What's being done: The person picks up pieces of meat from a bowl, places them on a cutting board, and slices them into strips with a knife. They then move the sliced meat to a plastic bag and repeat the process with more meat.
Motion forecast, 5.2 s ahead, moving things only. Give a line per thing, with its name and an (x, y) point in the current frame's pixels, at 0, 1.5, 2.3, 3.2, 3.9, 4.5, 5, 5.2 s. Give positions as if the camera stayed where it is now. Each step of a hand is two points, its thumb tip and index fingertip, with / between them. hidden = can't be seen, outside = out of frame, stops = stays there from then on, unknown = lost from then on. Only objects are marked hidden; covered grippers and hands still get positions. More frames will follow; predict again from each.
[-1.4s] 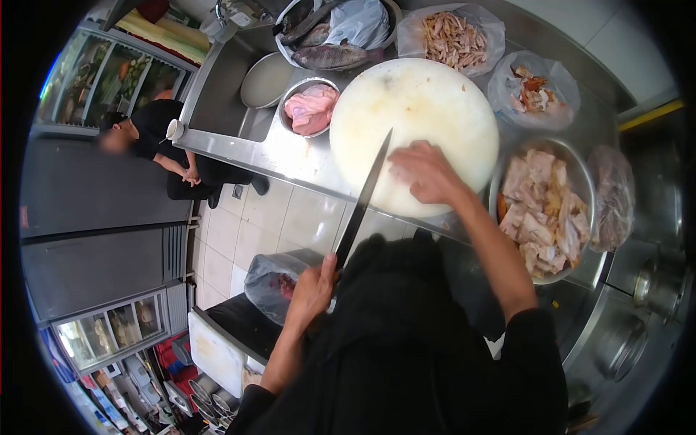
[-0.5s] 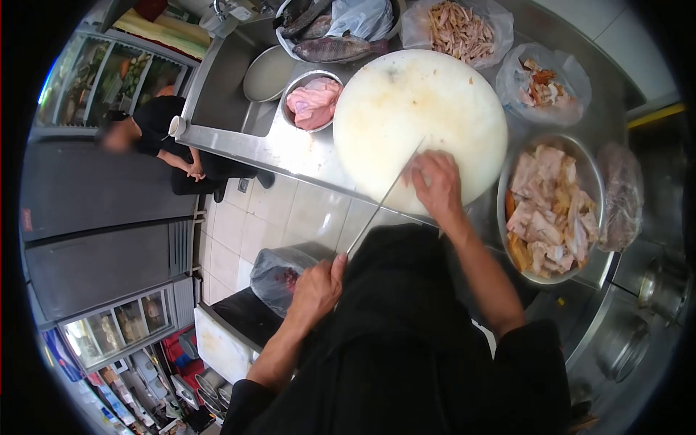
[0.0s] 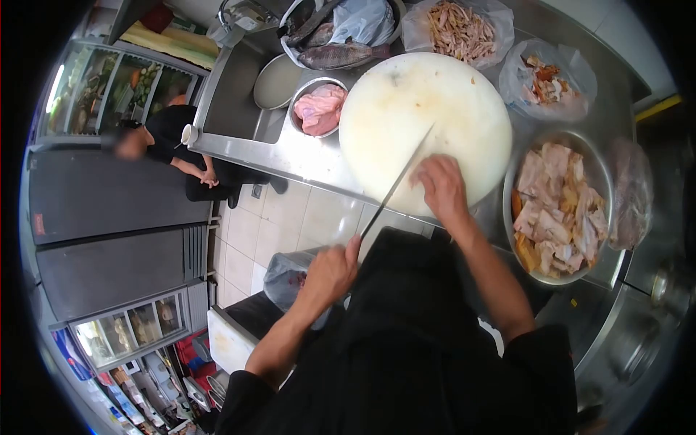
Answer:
long knife with yellow handle: (385, 202) (382, 214) (395, 206) (381, 206) (386, 197) (391, 200) (388, 218) (388, 224)
golden-brown piece of meat: hidden hidden hidden hidden (602, 194) (459, 178) (429, 191) (426, 191)
left hand: (357, 238)/(345, 261) (343, 251)/(331, 275) (347, 240)/(332, 275) (345, 240)/(338, 274) (350, 234)/(344, 268) (353, 237)/(347, 271) (349, 255)/(337, 276) (349, 261)/(338, 281)
right hand: (425, 174)/(423, 164) (442, 171)/(432, 168) (543, 223)/(545, 204) (529, 255)/(532, 244) (598, 198)/(595, 188) (469, 184)/(462, 169) (442, 187)/(443, 176) (439, 186)/(441, 175)

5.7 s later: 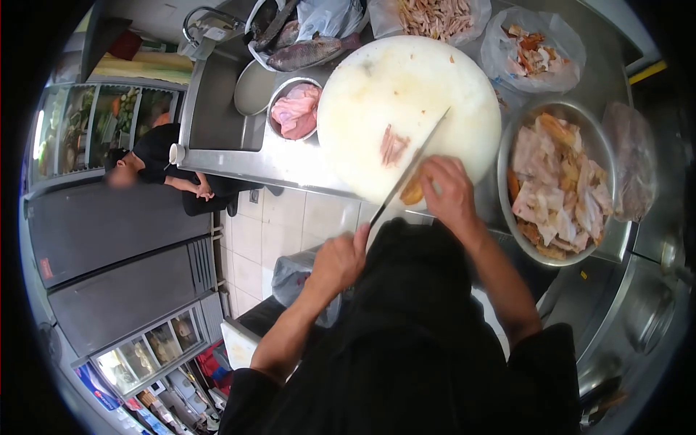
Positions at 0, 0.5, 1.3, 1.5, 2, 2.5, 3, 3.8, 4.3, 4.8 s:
long knife with yellow handle: (394, 192) (383, 226) (395, 210) (389, 205) (400, 204) (385, 235) (392, 200) (384, 192) (341, 203) (332, 231)
golden-brown piece of meat: (414, 186) (417, 189) (416, 191) (420, 189) (419, 193) (421, 195) (434, 171) (551, 53) hidden hidden
bunch of sliced meat strips: (393, 146) (393, 146) (393, 146) (393, 146) (393, 146) (393, 146) (393, 146) (393, 146) (389, 170) (392, 151)
left hand: (365, 226)/(353, 252) (347, 276)/(338, 290) (363, 250)/(350, 271) (354, 250)/(345, 272) (369, 246)/(357, 263) (348, 274)/(338, 295) (360, 234)/(353, 261) (351, 238)/(351, 266) (315, 240)/(328, 278) (309, 247)/(314, 282)
right hand: (426, 175)/(426, 165) (427, 178)/(427, 167) (429, 180)/(429, 171) (432, 183)/(432, 175) (432, 187)/(430, 180) (434, 188)/(433, 184) (448, 180)/(446, 173) (557, 59)/(554, 50) (405, 178)/(378, 161) (403, 159)/(418, 121)

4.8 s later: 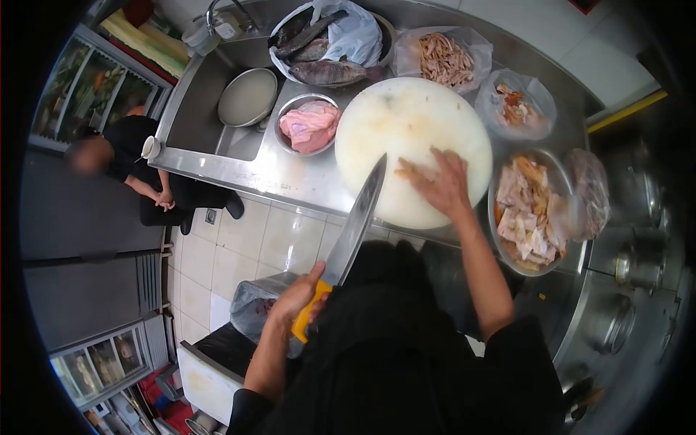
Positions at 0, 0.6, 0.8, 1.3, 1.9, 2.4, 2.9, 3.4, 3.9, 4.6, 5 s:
long knife with yellow handle: (347, 244) (385, 211) (408, 155) (390, 127) (341, 171) (337, 216) (336, 227) (366, 226) (376, 227) (387, 225) (377, 228)
bunch of sliced meat strips: (414, 173) (424, 141) (445, 85) (463, 46) hidden hidden hidden hidden hidden hidden hidden
flat pale pink slab of meat: hidden hidden hidden hidden hidden (521, 228) (521, 228) (521, 228) (521, 228) (518, 227) (541, 191)
left hand: (322, 259)/(322, 297) (363, 216)/(356, 255) (390, 153)/(384, 192) (367, 137)/(373, 177) (313, 195)/(325, 235) (310, 236)/(316, 272) (312, 253)/(328, 288) (340, 253)/(351, 289) (352, 253)/(361, 291) (363, 251)/(370, 289) (352, 254)/(365, 292)
right hand: (414, 183)/(432, 152) (416, 146)/(422, 140) (435, 94)/(439, 88) (464, 48)/(465, 41) (509, 196)/(511, 179) (530, 246)/(538, 230) (535, 246)/(542, 232) (558, 215)/(558, 212) (528, 222)/(530, 205) (510, 229)/(510, 211) (538, 184)/(541, 171)

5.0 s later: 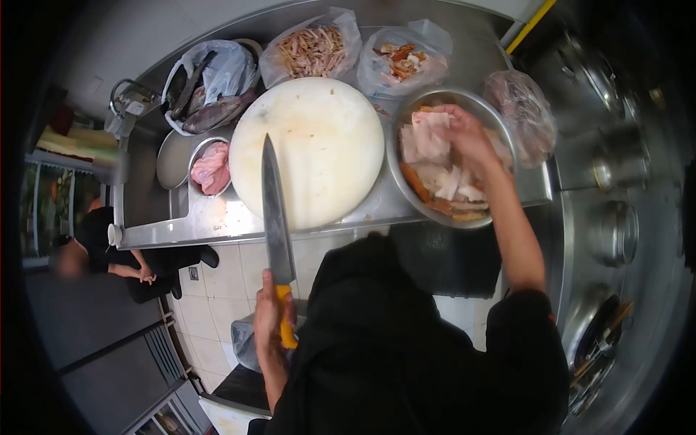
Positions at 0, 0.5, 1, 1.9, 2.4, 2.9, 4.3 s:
long knife with yellow handle: (277, 239) (286, 240) (295, 258) (302, 231) (302, 253) (305, 236) (308, 232)
flat pale pink slab of meat: (432, 134) (314, 202) (309, 205) (313, 208) (317, 205) (320, 206) (325, 198)
left hand: (261, 270)/(290, 301) (273, 288)/(284, 312) (280, 304)/(282, 325) (290, 276)/(286, 296) (291, 297)/(289, 318) (289, 287)/(290, 309) (293, 279)/(292, 293)
right hand: (433, 127)/(433, 111) (321, 192)/(317, 176) (316, 196)/(314, 184) (321, 193)/(318, 187) (323, 194)/(320, 188) (328, 195)/(325, 189) (331, 191)/(329, 186)

